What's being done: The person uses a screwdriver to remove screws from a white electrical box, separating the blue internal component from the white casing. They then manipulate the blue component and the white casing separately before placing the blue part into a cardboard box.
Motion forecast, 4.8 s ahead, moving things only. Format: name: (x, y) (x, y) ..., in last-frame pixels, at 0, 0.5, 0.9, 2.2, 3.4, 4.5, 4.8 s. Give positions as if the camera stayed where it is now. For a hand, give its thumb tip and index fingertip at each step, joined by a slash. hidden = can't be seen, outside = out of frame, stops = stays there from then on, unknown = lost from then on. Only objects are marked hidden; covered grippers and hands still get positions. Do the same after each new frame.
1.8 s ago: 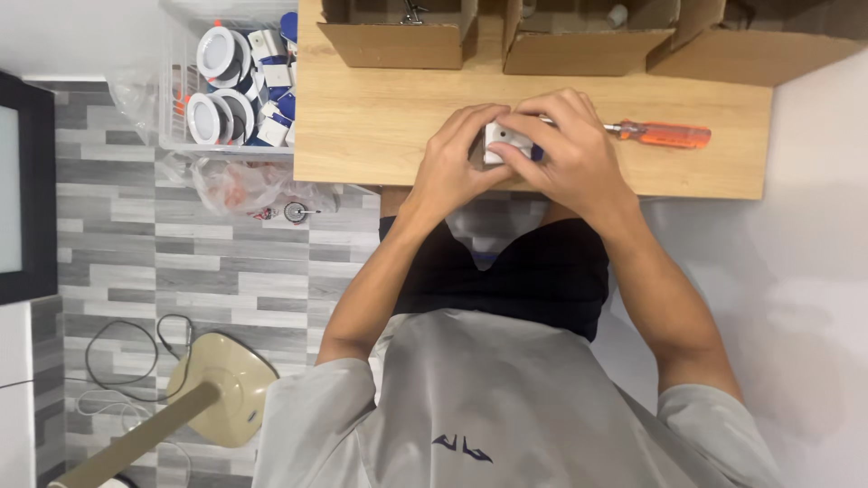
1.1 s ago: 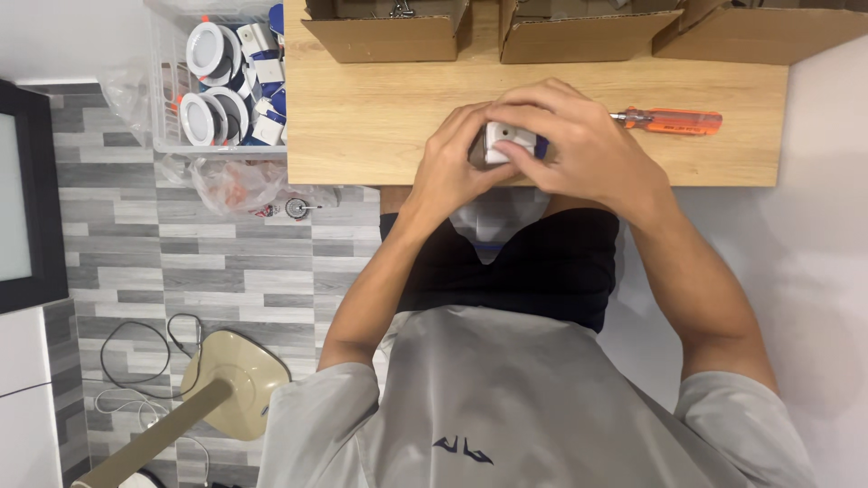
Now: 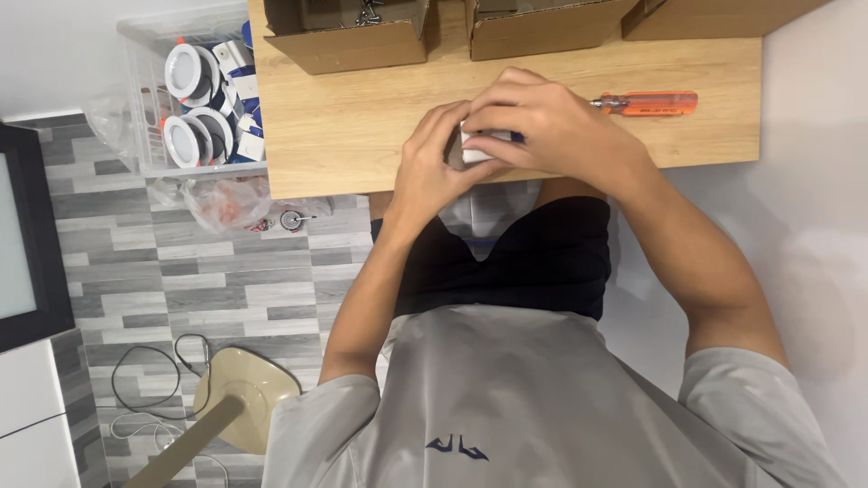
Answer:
left hand: (505, 159)/(477, 106) (506, 159)/(477, 108) (506, 161)/(477, 108) (507, 161)/(477, 105) (510, 167)/(481, 108) (507, 164)/(491, 113) (513, 159)/(494, 113)
right hand: (464, 144)/(468, 132) (471, 143)/(462, 128) (472, 144)/(460, 128) (475, 140)/(460, 128) outside (611, 94)/(621, 76) (617, 128)/(633, 99)

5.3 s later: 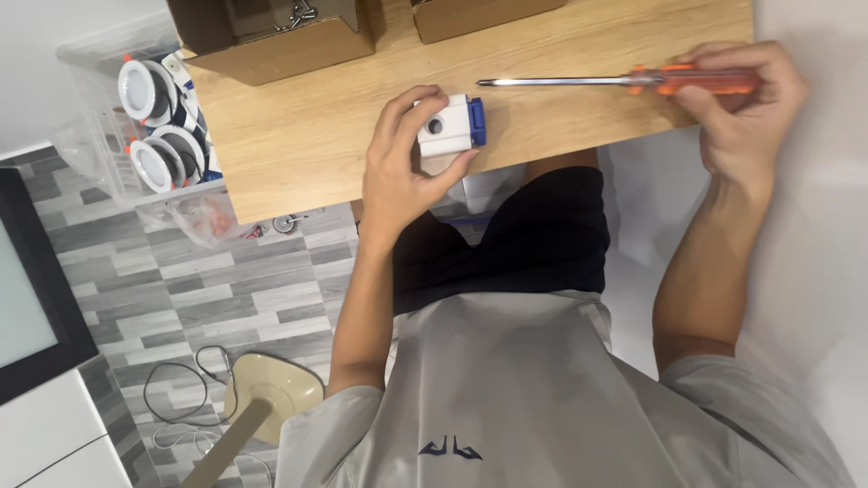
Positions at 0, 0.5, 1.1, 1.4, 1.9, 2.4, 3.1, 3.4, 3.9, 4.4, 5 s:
orange-handled screwdriver: (644, 80) (643, 129) (636, 128) stops
right hand: (680, 81)/(707, 64) (692, 120)/(709, 109) (691, 122)/(698, 106) (695, 108)/(672, 111) (659, 138)/(677, 117) (667, 119)/(672, 106) (665, 123)/(676, 110) (676, 97)/(659, 112) (664, 109)/(662, 102) (652, 130)/(672, 107) (659, 123)/(666, 99)

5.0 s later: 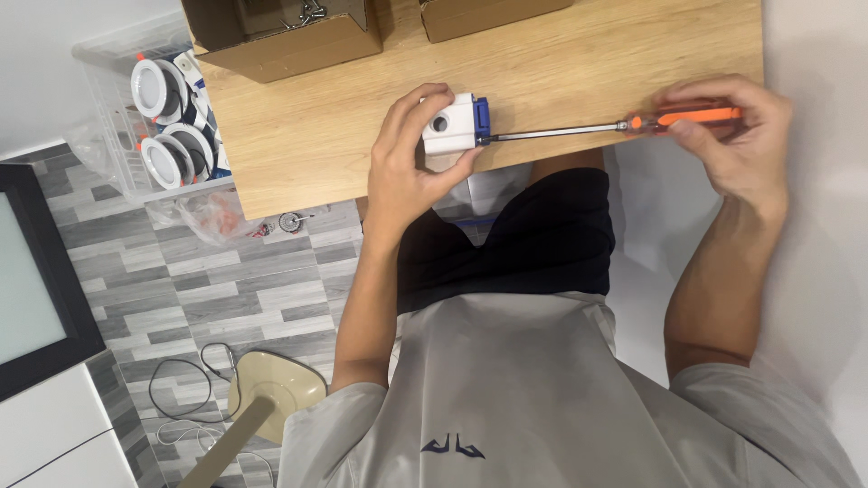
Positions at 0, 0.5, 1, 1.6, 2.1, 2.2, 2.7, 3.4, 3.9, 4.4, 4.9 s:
orange-handled screwdriver: (639, 123) (642, 123) (642, 125) (641, 127) (640, 126) (642, 124) (641, 129) (643, 127) (644, 126) (658, 134) (647, 143)
small metal screw: hidden hidden hidden (487, 138) (487, 138) (487, 138) (487, 138) (487, 138) (487, 138) (487, 138) (474, 151)
left hand: (478, 143)/(453, 99) (477, 142)/(451, 98) (477, 143)/(452, 99) (477, 143)/(451, 98) (477, 141)/(451, 99) (477, 141)/(451, 99) (476, 141)/(450, 98) (476, 143)/(450, 98) (475, 142)/(449, 96) (483, 156)/(456, 111) (471, 152)/(471, 140)
right hand: (667, 120)/(675, 96) (659, 134)/(686, 103) (662, 134)/(688, 113) (669, 131)/(687, 109) (671, 120)/(681, 109) (667, 130)/(686, 112) (670, 129)/(680, 112) (665, 134)/(684, 118) (665, 139)/(684, 119) (675, 157)/(706, 148) (666, 163)/(694, 157)

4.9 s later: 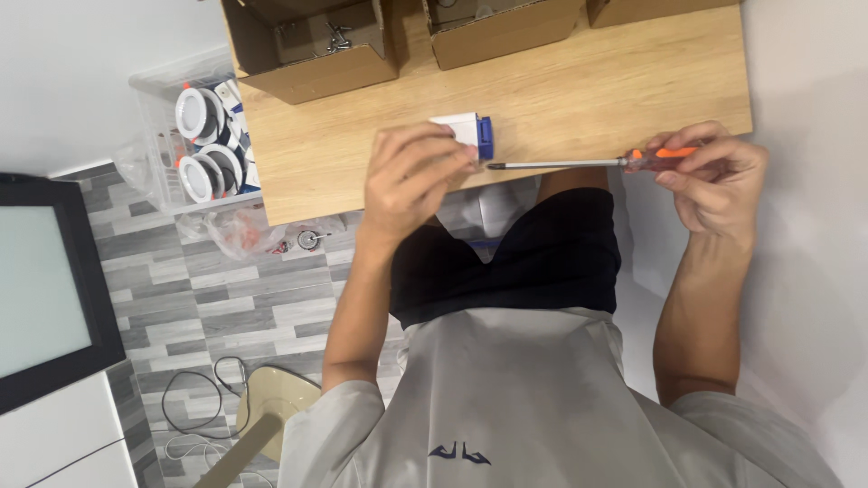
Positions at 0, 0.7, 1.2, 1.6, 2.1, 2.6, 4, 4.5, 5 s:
orange-handled screwdriver: (639, 161) (669, 139) (650, 148) (640, 143) (630, 141) (624, 147) stops
left hand: (473, 164)/(472, 152) (406, 99)/(397, 107) (470, 132)/(474, 97) (465, 126)/(475, 105) (487, 161)/(479, 142) (484, 160)/(481, 143) stops
right hand: (657, 179)/(682, 173) (711, 145)/(712, 132) (717, 142)/(708, 137) (705, 138)/(697, 130) (692, 135)/(685, 126) (660, 138)/(663, 132) (656, 149)/(659, 137) (657, 129)/(659, 128) (659, 128)/(661, 132)

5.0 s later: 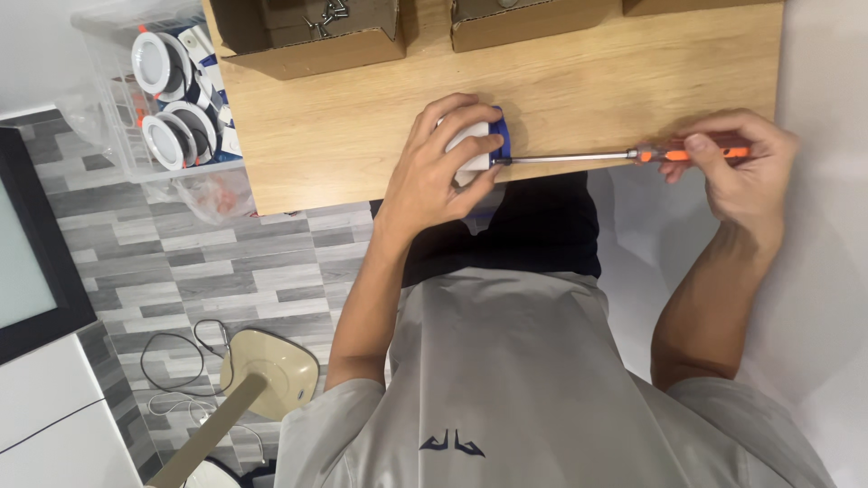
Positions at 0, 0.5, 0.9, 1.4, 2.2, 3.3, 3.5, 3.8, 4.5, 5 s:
orange-handled screwdriver: (648, 155) (648, 158) (652, 149) (652, 149) (652, 157) (671, 162) (678, 162) (691, 164) (707, 152) (681, 154)
left hand: (501, 159)/(498, 147) (491, 163)/(498, 144) (487, 163)/(496, 144) (488, 160)/(495, 144) (487, 160)/(494, 145) (498, 159)/(493, 150) (501, 158)/(491, 167) (497, 160)/(488, 158) (368, 42)/(333, 49) (497, 157)/(500, 117)
right hand: (687, 134)/(687, 137) (695, 134)/(685, 139) (675, 162)/(700, 133) (675, 159)/(703, 135) (699, 131)/(687, 141) (701, 180)/(726, 160) (710, 180)/(733, 165) (727, 182)/(756, 169) (749, 172)/(772, 153) (750, 144)/(750, 139)

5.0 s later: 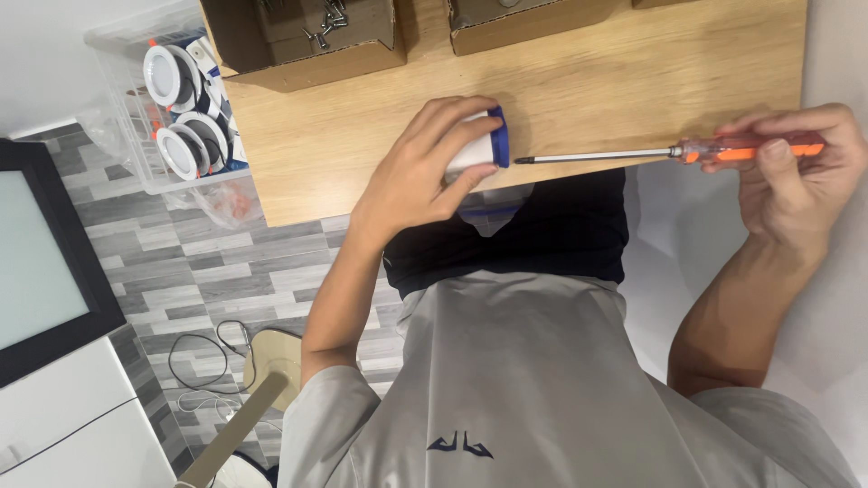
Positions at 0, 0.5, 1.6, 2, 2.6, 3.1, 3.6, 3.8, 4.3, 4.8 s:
orange-handled screwdriver: (693, 150) (671, 147) (652, 145) (650, 150) (651, 142) (655, 139) (657, 139) (654, 139) (657, 143) (653, 146)
left hand: (496, 166)/(499, 125) (487, 140)/(485, 121) (500, 156)/(504, 130) stops
right hand: (767, 139)/(768, 133) (742, 134)/(745, 127) (692, 153)/(709, 132) (715, 122)/(690, 115) (706, 145)/(700, 114) (688, 145)/(720, 119) (691, 143)/(722, 121) (702, 139)/(703, 113) (687, 155)/(716, 130) (693, 146)/(713, 131)

